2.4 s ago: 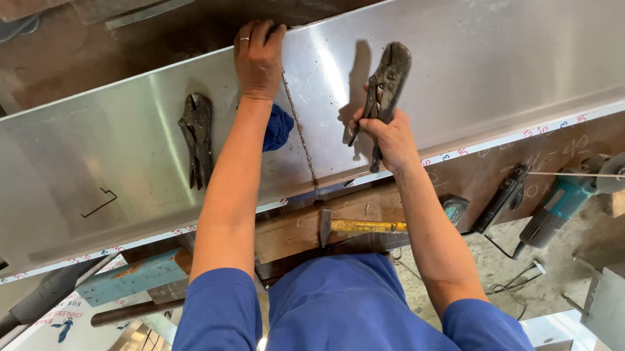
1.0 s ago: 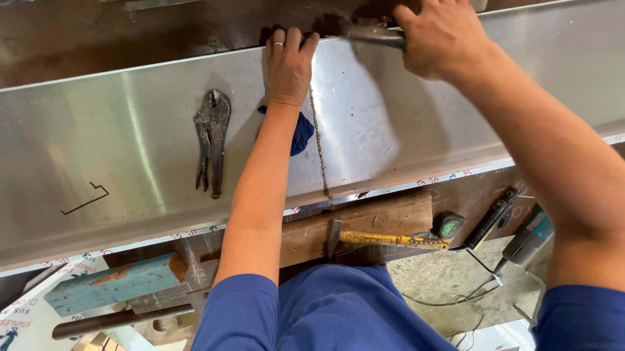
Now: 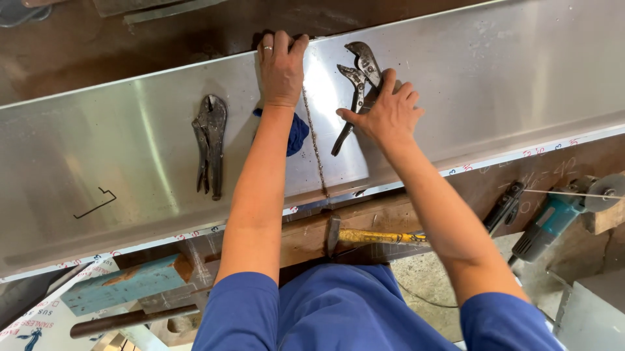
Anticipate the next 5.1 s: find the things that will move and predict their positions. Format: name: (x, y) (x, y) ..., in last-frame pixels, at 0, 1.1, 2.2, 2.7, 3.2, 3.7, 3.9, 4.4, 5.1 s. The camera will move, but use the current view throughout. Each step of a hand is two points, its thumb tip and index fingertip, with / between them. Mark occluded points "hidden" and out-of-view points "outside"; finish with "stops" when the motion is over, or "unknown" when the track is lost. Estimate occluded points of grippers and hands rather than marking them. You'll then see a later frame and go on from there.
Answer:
dark locking pliers: (365, 86) (386, 37) (356, 32) (418, 21) (336, 38) (349, 36) stops
left hand: (300, 47)/(305, 34) (303, 44)/(305, 37) (304, 46)/(307, 36) (360, 49)/(354, 1) (438, 27)/(426, 24) (439, 6)/(441, 19) (433, 6)/(434, 17) (442, 13)/(431, 5) (302, 40)/(300, 43)
right hand: (341, 115)/(392, 74) (392, 75)/(391, 10) (379, 34)/(375, 8) (368, 27)/(381, 12) (385, 29)/(395, 12) (379, 35)/(386, 10) (383, 24)/(392, 6) (376, 8)/(399, 0) (380, 29)/(387, 16)

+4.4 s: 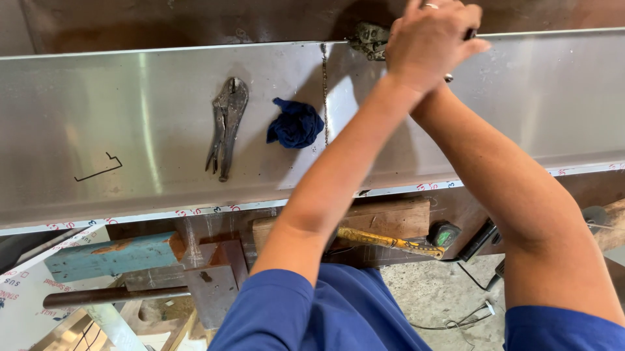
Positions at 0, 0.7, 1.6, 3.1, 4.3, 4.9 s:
dark locking pliers: (381, 42) (378, 43) (398, 48) (391, 51) (393, 49) (410, 50)
left hand: (472, 33)/(463, 24) (333, 41)/(331, 44) (406, 45)/(424, 42) (408, 27)/(415, 34) (400, 30)/(420, 27) (411, 22)/(424, 30)
right hand: (406, 23)/(429, 19) (408, 42)/(417, 31) (460, 38)/(474, 59) (442, 43)/(462, 57) (465, 18)/(439, 55) (470, 19)/(448, 46)

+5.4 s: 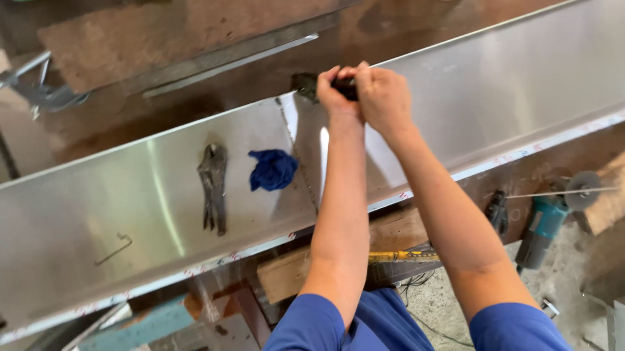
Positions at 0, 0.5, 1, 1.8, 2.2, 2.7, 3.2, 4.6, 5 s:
dark locking pliers: (337, 88) (325, 76) stops
rusty steel block with base plate: (232, 327) (232, 327) (232, 327) (232, 327) (232, 327) (232, 327) (232, 327) outside (186, 322)
left hand: (333, 64)/(338, 72) (255, 108)/(249, 108) (261, 98)/(237, 104) (250, 90)/(248, 91) (207, 101)/(198, 91) (253, 142)/(241, 126) (245, 142)/(242, 121) (200, 325)/(201, 349) (229, 279)/(203, 298)
right hand: (360, 58)/(359, 80) (341, 113)/(349, 121) (271, 112)/(292, 113) (269, 110)/(289, 112) (270, 111)/(290, 112) (269, 110)/(289, 112) (237, 115)/(250, 119) (230, 323)/(232, 292) (246, 286)/(250, 264)

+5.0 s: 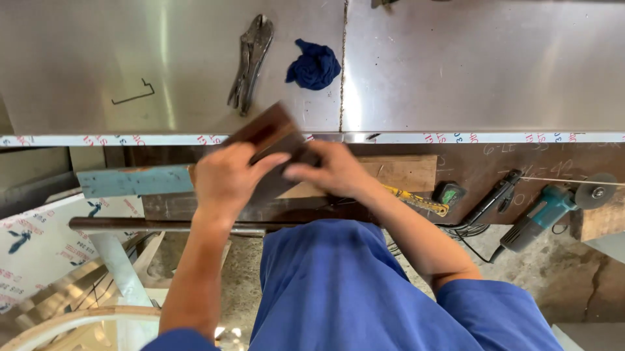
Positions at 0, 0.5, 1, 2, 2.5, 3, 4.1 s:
dark locking pliers: (250, 62) (250, 62) (250, 62) (250, 62) (250, 62) (250, 62) (281, 8)
rusty steel block with base plate: (266, 154) (422, 35) (407, 25) outside outside (347, 0) (350, 1)
left hand: (283, 156)/(248, 167) (429, 22)/(411, 8) unknown
right hand: (293, 171)/(297, 157) (431, 47)/(413, 51) (421, 49)/(418, 66) (341, 31)/outside (339, 40)/outside (341, 44)/outside (341, 48)/outside

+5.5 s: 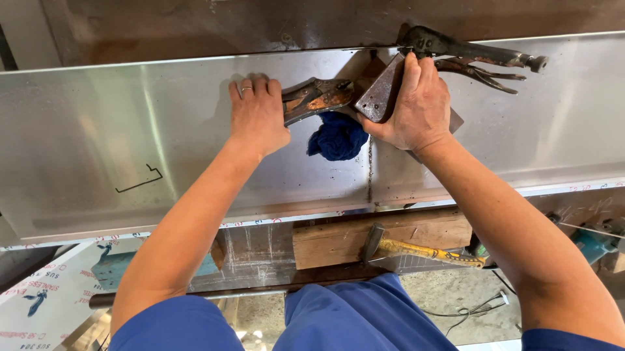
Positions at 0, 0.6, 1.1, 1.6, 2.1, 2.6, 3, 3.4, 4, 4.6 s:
dark locking pliers: (303, 100) (305, 67) (312, 45) (317, 40) (317, 36) (318, 33) (323, 31) (324, 38) (322, 46) (313, 62)
left hand: (277, 124)/(270, 87) (276, 72)/(289, 40) (282, 53)/(310, 5) (279, 47)/(319, 8) (281, 44)/(323, 13) (284, 40)/(326, 13) (290, 29)/(313, 5) (297, 26)/(301, 15) (298, 31)/(299, 16) (290, 88)/(302, 29)

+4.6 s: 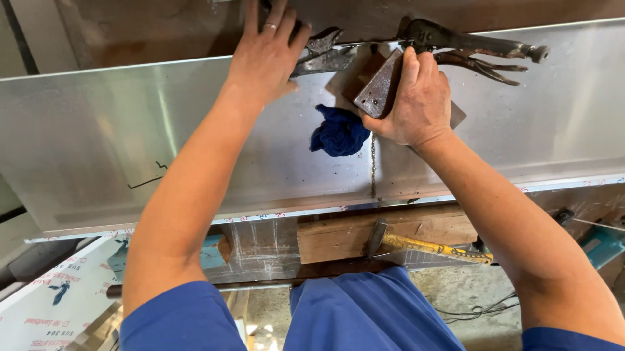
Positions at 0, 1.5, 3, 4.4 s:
dark locking pliers: (306, 57) (297, 56) (312, 55) (328, 45)
left hand: (289, 84)/(299, 24) (235, 81)/(245, 74) (285, 74)/(303, 19) (305, 42)/(310, 13)

